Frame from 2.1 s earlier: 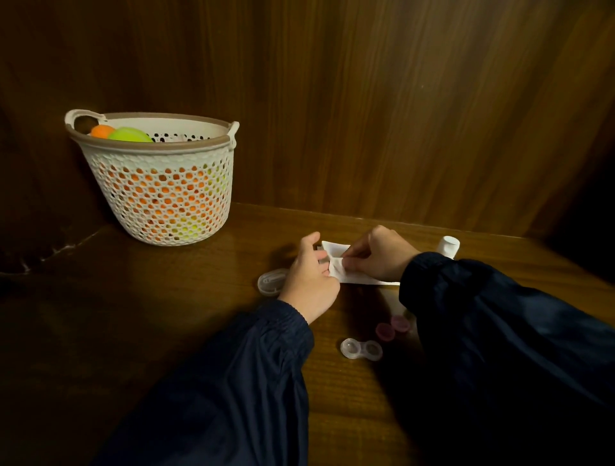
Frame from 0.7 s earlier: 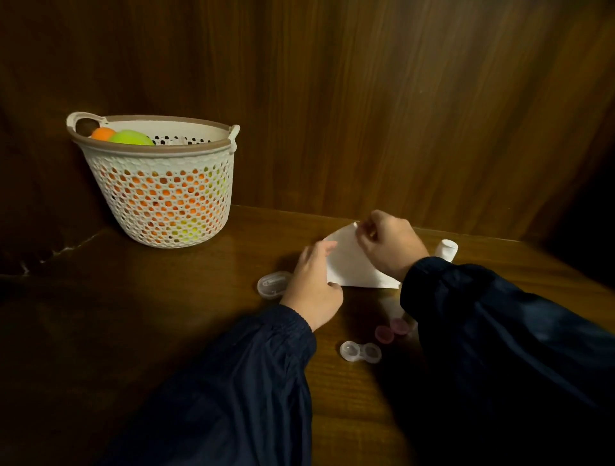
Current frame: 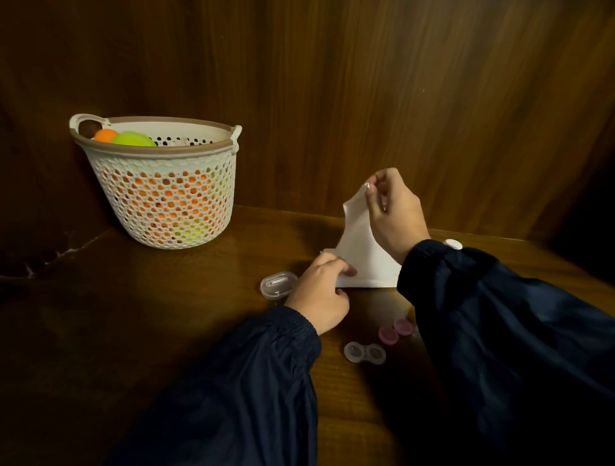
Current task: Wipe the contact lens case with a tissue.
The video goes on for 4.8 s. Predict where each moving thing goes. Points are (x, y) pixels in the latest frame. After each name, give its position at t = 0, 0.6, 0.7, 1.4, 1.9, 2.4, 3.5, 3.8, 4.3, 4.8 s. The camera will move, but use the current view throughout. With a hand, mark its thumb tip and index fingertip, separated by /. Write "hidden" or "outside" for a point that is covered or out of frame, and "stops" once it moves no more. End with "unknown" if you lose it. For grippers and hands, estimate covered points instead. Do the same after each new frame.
white tissue sheet: (363, 240) (363, 205) (370, 207) (376, 357) (458, 398) (469, 403) (416, 349) (382, 352) (385, 349) (388, 362)
clear contact lens case base: (365, 354) (365, 354) (365, 354) (365, 354) (365, 354) (365, 354) (336, 303) (330, 303) (338, 301) (343, 310)
left hand: (336, 289)/(354, 271) (354, 236)/(307, 185) (354, 224)/(319, 178) (366, 304)/(406, 294) (430, 316)/(459, 327) (449, 337)/(447, 351) (340, 309)/(335, 294) (335, 308)/(333, 290) (345, 312)/(343, 289) (346, 318)/(344, 294)
right hand: (371, 183)/(370, 182) (393, 159)/(389, 157) (400, 163)/(394, 161) (411, 301)/(411, 270) (464, 368)/(424, 305) (477, 330)/(453, 342) (382, 290)/(379, 295) (350, 296)/(345, 292) (364, 294)/(365, 282) (360, 311)/(354, 307)

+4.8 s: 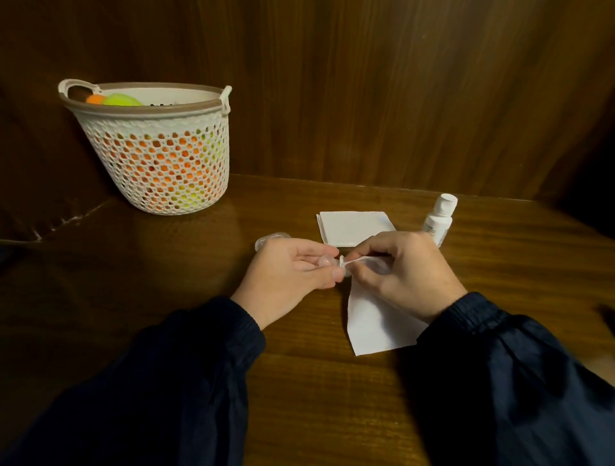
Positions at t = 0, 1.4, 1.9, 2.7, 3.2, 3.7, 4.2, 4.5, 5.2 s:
white tissue sheet: (378, 312) (364, 291) (356, 286) (354, 290) (355, 295) (353, 287) (357, 295) (356, 288) (351, 294)
clear contact lens case base: (333, 264) (330, 254) (326, 256) (330, 259) (328, 260) (327, 251) (329, 254) (327, 252) (326, 250)
left hand: (337, 272)/(336, 250) (335, 263)/(333, 244) (331, 263)/(330, 243) (335, 267)/(334, 246) (331, 263)/(333, 244) (333, 263)/(337, 234) (332, 266)/(336, 239) (331, 263)/(333, 238) (323, 263)/(324, 236)
right hand: (351, 265)/(345, 262) (352, 254)/(347, 244) (343, 251)/(337, 247) (342, 258)/(348, 256) (343, 264)/(345, 260) (342, 254)/(341, 247) (342, 264)/(347, 258) (339, 256)/(343, 253) (336, 261)/(340, 262)

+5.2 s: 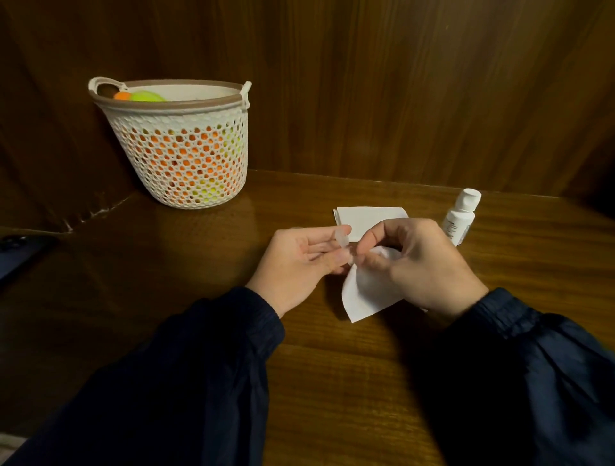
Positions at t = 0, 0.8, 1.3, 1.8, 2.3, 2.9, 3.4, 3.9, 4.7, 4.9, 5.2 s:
white tissue sheet: (370, 288) (374, 276) (376, 289) (378, 281) (379, 284) (381, 285) (381, 281) (380, 280) (380, 294) stops
clear contact lens case base: (345, 244) (352, 244) (353, 249) (354, 248) (357, 243) (357, 243) (353, 251) (346, 238) (354, 245) stops
left hand: (341, 257)/(342, 230) (344, 246)/(360, 234) (345, 247)/(356, 234) (343, 248)/(355, 233) (343, 247)/(354, 234) (346, 248)/(357, 236) (343, 246)/(357, 233) (335, 234)/(355, 225) (343, 242)/(361, 233) (344, 245)/(361, 235) (347, 246)/(362, 229)
right hand: (354, 255)/(359, 256) (362, 243)/(363, 234) (360, 250)/(357, 250) (359, 239)/(371, 238) (361, 240)/(371, 240) (359, 242)/(366, 241) (365, 244)/(368, 242) (365, 249)/(371, 238) (364, 246)/(358, 248) (364, 249)/(361, 250) (364, 248)/(364, 254)

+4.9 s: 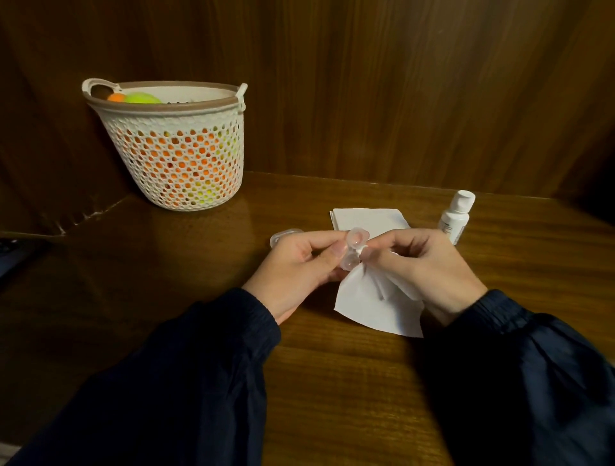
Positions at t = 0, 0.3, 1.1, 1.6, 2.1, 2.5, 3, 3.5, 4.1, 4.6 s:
white tissue sheet: (378, 298) (381, 296) (368, 297) (365, 302) (368, 273) (371, 275) (375, 272) (369, 276) (364, 262) (362, 274)
clear contact lens case base: (354, 249) (353, 248) (350, 248) (350, 245) (349, 237) hidden hidden hidden (333, 228) (343, 231)
left hand: (341, 247)/(358, 236) (344, 247)/(359, 231) (343, 252)/(353, 223) (339, 251)/(348, 222) (350, 258)/(354, 227) (354, 262)/(346, 216) (356, 256)/(342, 211) (347, 257)/(345, 215) (329, 230)/(340, 222) (352, 258)/(356, 220)
right hand: (361, 251)/(358, 252) (361, 250)/(361, 256) (357, 252)/(359, 256) (350, 258)/(353, 261) (362, 236)/(363, 229) (363, 232)/(368, 256) (368, 228)/(366, 255) (362, 233)/(364, 248) (368, 228)/(362, 239) (355, 241)/(362, 225)

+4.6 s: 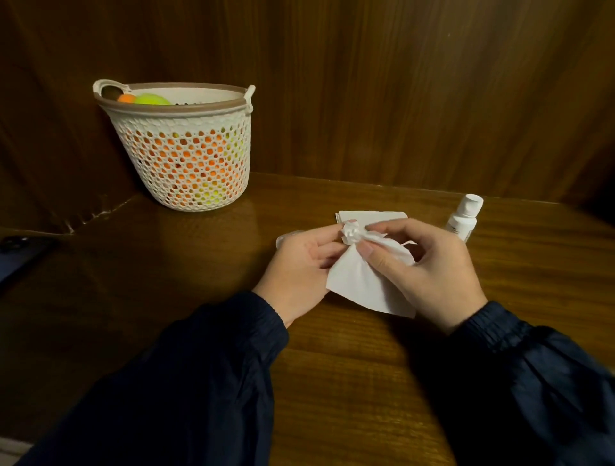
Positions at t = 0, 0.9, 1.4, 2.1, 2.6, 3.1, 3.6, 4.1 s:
white tissue sheet: (369, 277) (386, 271) (390, 273) (386, 255) (376, 270) (377, 274) (394, 252) (410, 242)
clear contact lens case base: (350, 233) (354, 242) (360, 235) (360, 236) (359, 243) (353, 245) (348, 249) (338, 264)
left hand: (359, 261)/(363, 223) (342, 245)/(356, 227) (355, 262)/(368, 238) (344, 240)/(350, 226) (351, 247)/(355, 232) (347, 246)/(351, 234) (333, 242)/(344, 235) (332, 264)/(345, 256)
right hand: (362, 244)/(369, 228) (387, 238)/(374, 234) (383, 240)/(370, 254) (402, 209)/(401, 256) (373, 243)/(359, 221) (372, 240)/(361, 230) (414, 207)/(403, 223) (433, 200)/(418, 209)

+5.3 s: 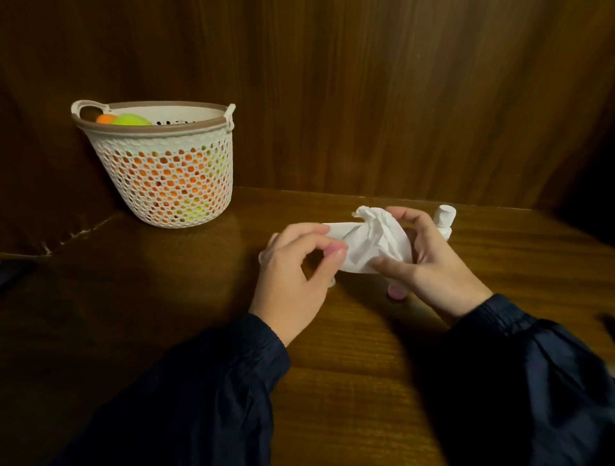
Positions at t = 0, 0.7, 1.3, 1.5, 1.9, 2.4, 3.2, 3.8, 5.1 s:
white tissue sheet: (375, 240) (379, 260) (382, 296) (381, 296) (373, 295) (387, 311) (365, 311) (365, 310) (359, 316)
pink lens case cap: (334, 250) (345, 267) (360, 277) (362, 279) (347, 255) (341, 251) (340, 245) (348, 258) (343, 253)
left hand: (339, 248)/(342, 250) (346, 268)/(357, 266) (367, 276)/(373, 270) (368, 282)/(376, 275) (351, 256)/(359, 249) (333, 263)/(342, 241) (339, 255)/(340, 237) (338, 264)/(346, 246) (338, 259)/(346, 243)
right hand: (368, 262)/(384, 215) (403, 221)/(382, 228) (416, 209)/(393, 220) (420, 207)/(397, 216) (389, 234)/(408, 217) (359, 250)/(356, 253) (354, 251)/(344, 253) (354, 259)/(359, 262) (350, 266)/(345, 262)

